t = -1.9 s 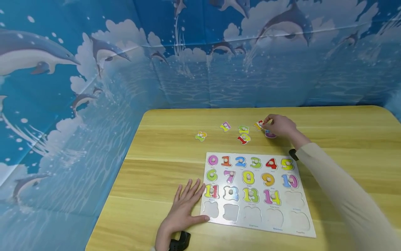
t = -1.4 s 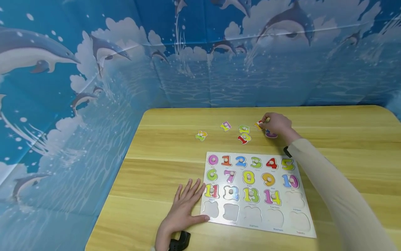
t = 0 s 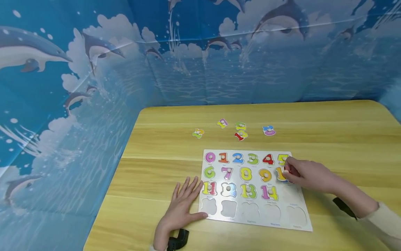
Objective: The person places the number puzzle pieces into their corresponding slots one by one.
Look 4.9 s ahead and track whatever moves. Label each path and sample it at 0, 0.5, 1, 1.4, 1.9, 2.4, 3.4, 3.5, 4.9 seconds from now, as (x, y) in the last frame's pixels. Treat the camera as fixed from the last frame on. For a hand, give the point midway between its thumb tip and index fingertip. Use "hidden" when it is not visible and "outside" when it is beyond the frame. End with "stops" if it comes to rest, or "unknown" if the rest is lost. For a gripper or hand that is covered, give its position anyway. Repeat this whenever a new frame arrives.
orange and red number 15 piece: (283, 174) (293, 196) (290, 194) stops
green and orange number 16 piece: (199, 133) (199, 133) (199, 133) (199, 133) (199, 133) (199, 133) (199, 133) (199, 133) (204, 148)
right hand: (291, 175) (300, 196) (296, 195) (297, 195) (297, 196) (297, 196) (265, 164) (255, 158) (212, 149)

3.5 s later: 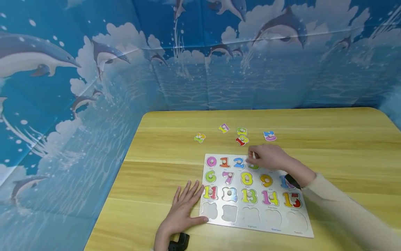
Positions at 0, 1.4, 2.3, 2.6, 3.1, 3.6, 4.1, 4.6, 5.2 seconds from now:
green and orange number 16 piece: (200, 138) (206, 151) (207, 208) stops
right hand: (256, 162) (213, 153) (216, 211) (214, 213) (215, 210) (228, 143) (229, 129) (229, 130) (230, 132)

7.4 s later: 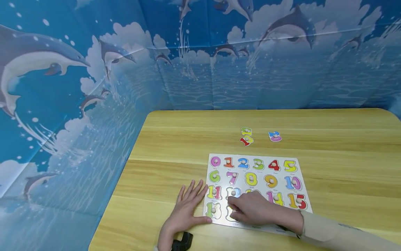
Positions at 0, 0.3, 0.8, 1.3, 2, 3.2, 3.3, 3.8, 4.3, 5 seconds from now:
red and yellow number 18 piece: (247, 141) (247, 141) (247, 141) (247, 141) (246, 142) (246, 141) (247, 141) (251, 150) (253, 183) (256, 214)
right hand: (239, 214) (239, 214) (239, 214) (243, 178) (253, 140) (253, 141) (254, 141) (258, 150) (261, 183) (263, 216)

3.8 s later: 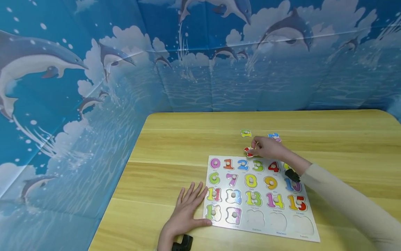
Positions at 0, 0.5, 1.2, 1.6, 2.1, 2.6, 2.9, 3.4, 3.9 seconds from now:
red and yellow number 18 piece: (251, 151) (253, 183) (256, 215) (255, 218) stops
right hand: (257, 151) (261, 183) (263, 216) (262, 221) (262, 222) (261, 219) (261, 219) (261, 219) (260, 206)

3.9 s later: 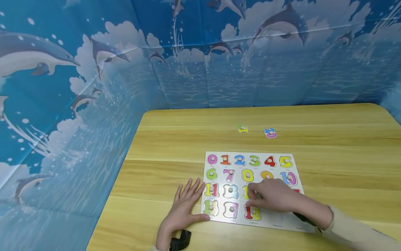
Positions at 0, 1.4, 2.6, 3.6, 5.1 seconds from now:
yellow and green number 19 piece: (242, 129) (242, 129) (256, 163) (275, 215) (276, 215)
right hand: (257, 201) (249, 130) (265, 164) (281, 217) (281, 198)

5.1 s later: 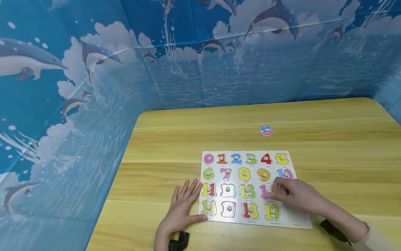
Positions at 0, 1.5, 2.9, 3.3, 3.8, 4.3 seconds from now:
blue and pink number 20 piece: (266, 130) (265, 128) (301, 205) (299, 213) (295, 213) (295, 212)
right hand: (277, 194) (272, 130) (309, 205) (307, 214) (303, 214) (303, 213)

